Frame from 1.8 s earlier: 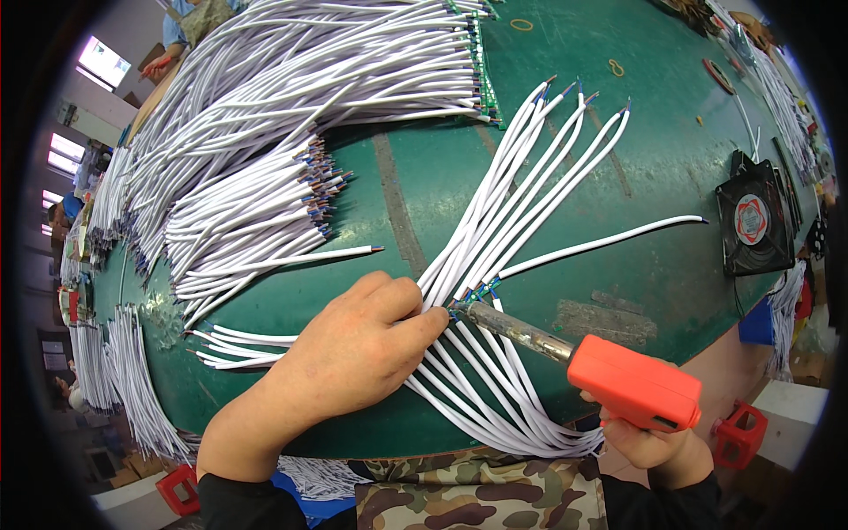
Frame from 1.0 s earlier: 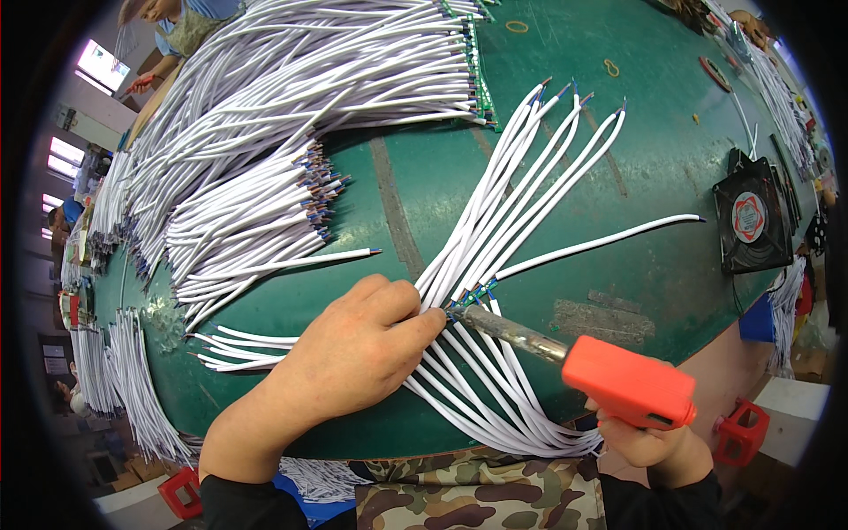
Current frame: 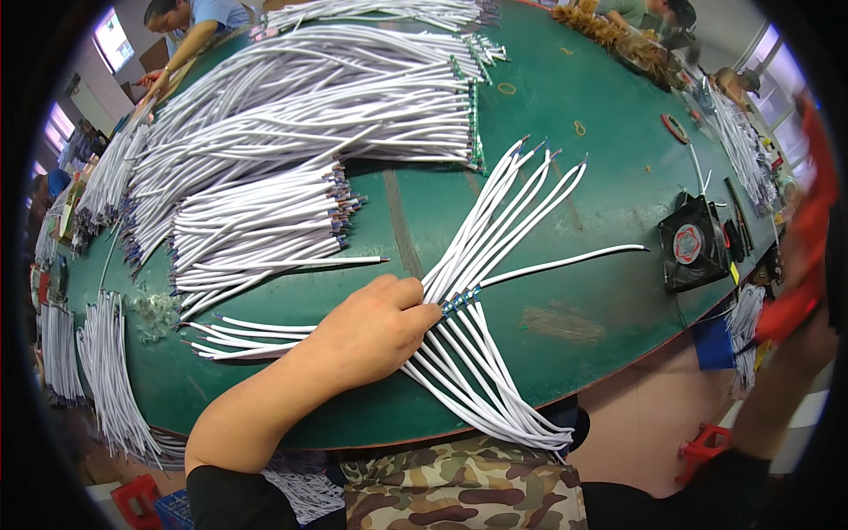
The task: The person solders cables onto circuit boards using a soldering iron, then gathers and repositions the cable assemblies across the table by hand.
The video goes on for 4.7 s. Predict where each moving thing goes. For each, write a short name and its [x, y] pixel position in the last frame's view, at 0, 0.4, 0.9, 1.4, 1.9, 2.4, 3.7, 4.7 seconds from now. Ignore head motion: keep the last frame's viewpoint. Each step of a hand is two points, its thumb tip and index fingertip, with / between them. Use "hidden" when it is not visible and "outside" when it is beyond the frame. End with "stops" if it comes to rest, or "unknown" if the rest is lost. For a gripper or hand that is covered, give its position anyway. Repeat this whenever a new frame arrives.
orange soldering gun: [811, 219] [626, 376] [582, 375] [579, 375] [599, 375] [609, 373] [615, 370] [593, 365]
short white cable: [285, 265] [285, 265] [285, 265] [285, 265] [285, 265] [285, 265] [272, 321] [297, 329]
left hand: [421, 330]/[438, 315] [417, 332]/[440, 317] [415, 335]/[441, 317] [421, 335]/[440, 317] [413, 335]/[440, 314] [411, 332]/[433, 312] [418, 323]/[449, 293] [425, 327]/[450, 311]
right hand: [795, 285]/[778, 217] [600, 423]/[605, 383] [562, 417]/[563, 383] [559, 415]/[559, 382] [573, 422]/[573, 392] [591, 413]/[589, 385] [594, 409]/[596, 397] [570, 410]/[573, 376]

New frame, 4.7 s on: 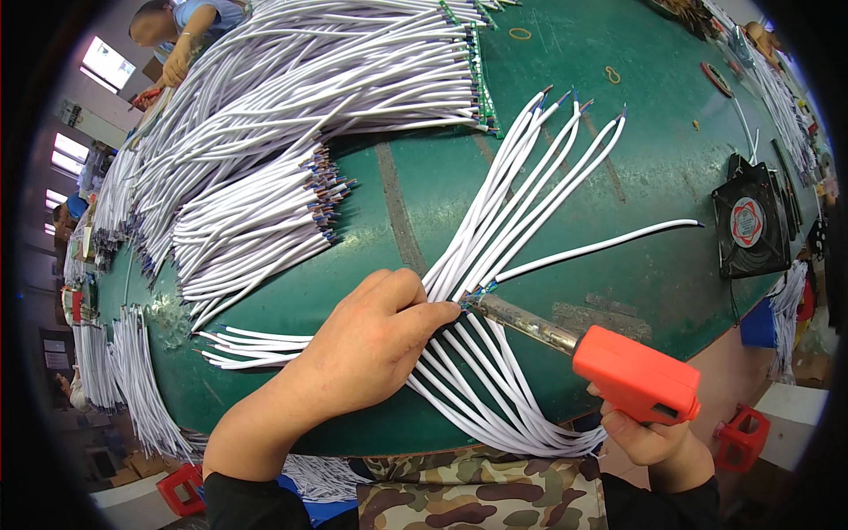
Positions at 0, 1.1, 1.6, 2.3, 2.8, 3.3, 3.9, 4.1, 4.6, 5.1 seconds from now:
orange soldering gun: [625, 371] [616, 377] [622, 377] [615, 378] [642, 370] [660, 358] [661, 370] [656, 372] [649, 369] [634, 371]
short white cable: hidden hidden hidden hidden hidden [222, 301] [256, 336] [266, 339] [300, 326] [306, 333]
left hand: [425, 332]/[452, 312] [423, 333]/[451, 312] [422, 333]/[449, 313] [422, 333]/[450, 313] [421, 331]/[449, 309] [310, 260]/[308, 241] [380, 310]/[445, 279] [414, 311]/[462, 276] [430, 320]/[462, 301] [431, 325]/[464, 303]
right hand: [596, 423]/[601, 385] [593, 424]/[593, 386] [595, 428]/[593, 387] [593, 428]/[594, 390] [619, 420]/[613, 389] [633, 417]/[647, 360] [633, 419]/[634, 387] [628, 422]/[630, 384] [618, 424]/[622, 392] [603, 419]/[606, 385]

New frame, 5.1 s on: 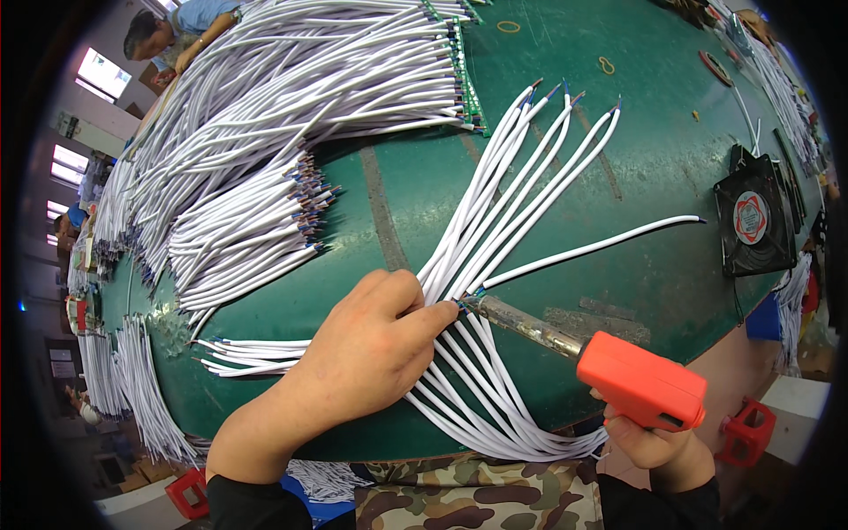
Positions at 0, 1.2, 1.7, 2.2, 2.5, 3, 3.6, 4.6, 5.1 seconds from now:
orange soldering gun: [631, 378] [617, 384] [614, 385] [616, 384] [634, 381] [643, 376] [669, 365] [662, 376] [641, 376]
short white cable: hidden hidden hidden hidden hidden hidden [309, 258] [298, 303] [316, 306]
right hand: [598, 427]/[602, 392] [589, 429]/[607, 377] [586, 430]/[606, 373] [592, 431]/[605, 382] [603, 431]/[607, 393] [614, 426]/[618, 399] [638, 425]/[653, 367] [632, 425]/[637, 388] [611, 427]/[616, 388]

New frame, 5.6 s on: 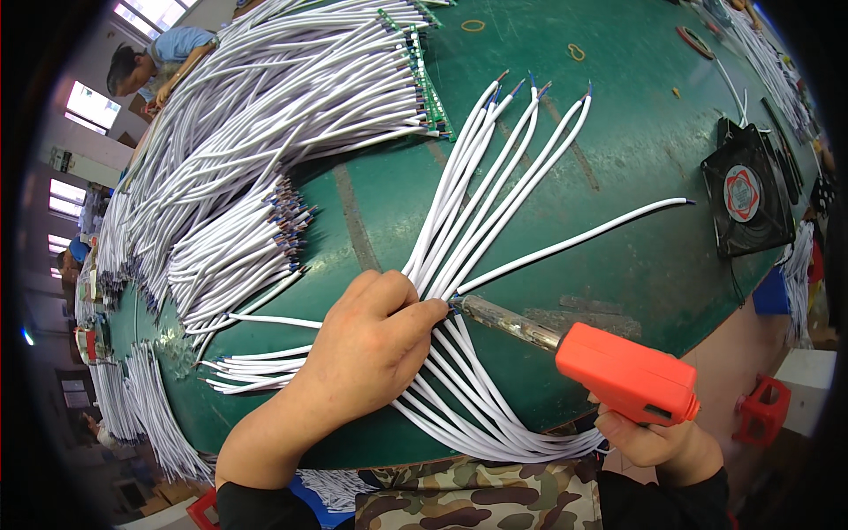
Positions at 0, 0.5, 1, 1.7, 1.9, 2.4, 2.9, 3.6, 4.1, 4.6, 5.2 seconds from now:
orange soldering gun: [616, 370] [610, 369] [607, 373] [631, 366] [635, 368] [761, 386] [812, 356] [765, 198] [786, 206] stops
circuit board strip with white cables: [440, 309] [438, 311] [438, 310] [435, 308] [433, 308] [411, 333] [397, 319] [404, 347] [417, 377] [399, 484] hidden
short white cable: [302, 322] [303, 324] [304, 323] [303, 321] [301, 323] [338, 337] hidden hidden hidden hidden hidden
left hand: [417, 328]/[441, 309] [419, 331]/[439, 311] [418, 325]/[438, 310] [419, 322]/[438, 309] [420, 322]/[436, 310] [337, 376]/[330, 316] [381, 349]/[355, 292] [378, 376]/[395, 340] [390, 425]/[413, 358] outside/[418, 453] unknown
right hand: [593, 426]/[595, 381] [587, 424]/[590, 381] [583, 426]/[597, 365] [602, 426]/[606, 383] [603, 426]/[607, 383] [717, 433]/[734, 369] [791, 378]/[804, 336] [778, 192]/[762, 185] [697, 373]/[708, 310] outside/[453, 507] unknown

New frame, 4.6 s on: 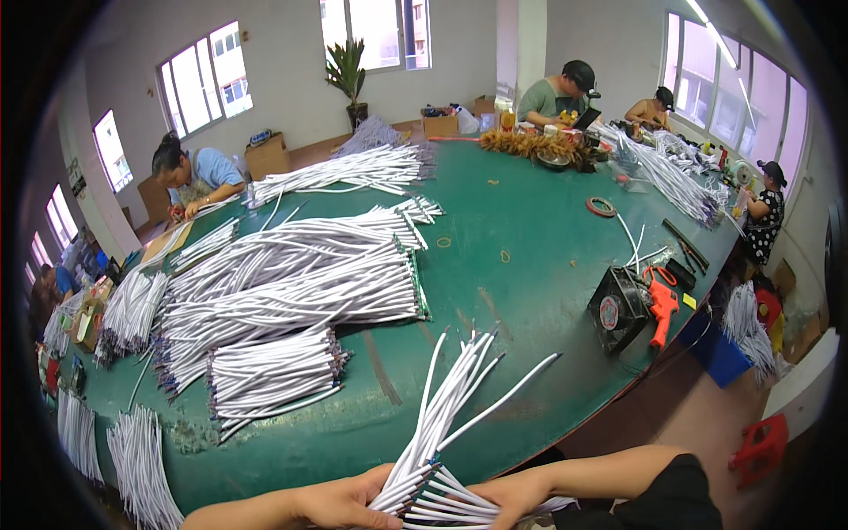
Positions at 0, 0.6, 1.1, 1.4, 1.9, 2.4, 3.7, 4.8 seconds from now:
orange soldering gun: [661, 299] [661, 299] [661, 299] [661, 299] [661, 299] [661, 299] [713, 294] [703, 339]
circuit board strip with white cables: [416, 488] outside [420, 307] [456, 347] [443, 384] [448, 383] [443, 386] [454, 382]
right hand: outside/[449, 529] outside [500, 494]/[480, 462] [488, 382]/[485, 327] [492, 394]/[477, 374] [507, 381]/[506, 366] [701, 320]/[701, 317] [685, 406]/[697, 370]

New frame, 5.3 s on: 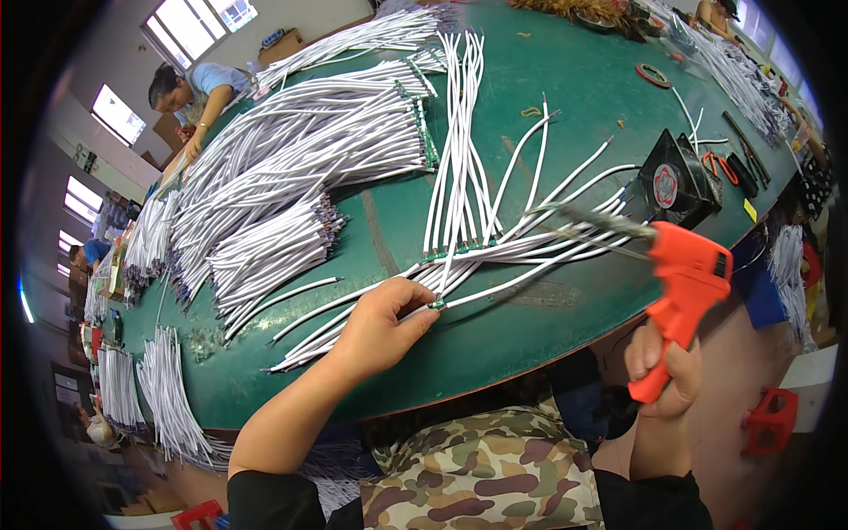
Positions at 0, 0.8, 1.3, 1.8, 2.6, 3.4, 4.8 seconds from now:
orange soldering gun: [685, 262] [620, 333] [588, 413] [573, 412] [567, 420] [609, 404] [541, 301]
small circuit board with white cables: [439, 303] [456, 346] [459, 347] [459, 347] [458, 347] [461, 344] [485, 332]
left hand: [431, 315]/[429, 300] [433, 359]/[445, 350] [432, 363]/[448, 350] [431, 367]/[449, 350] [431, 367]/[450, 349] [449, 357]/[464, 329] [466, 347]/[474, 330]
right hand: [680, 356]/[669, 298] [595, 384]/[590, 337] [570, 435]/[568, 426] [558, 429]/[564, 406] [552, 437]/[569, 401] [582, 425]/[583, 413] [531, 349]/[510, 302]

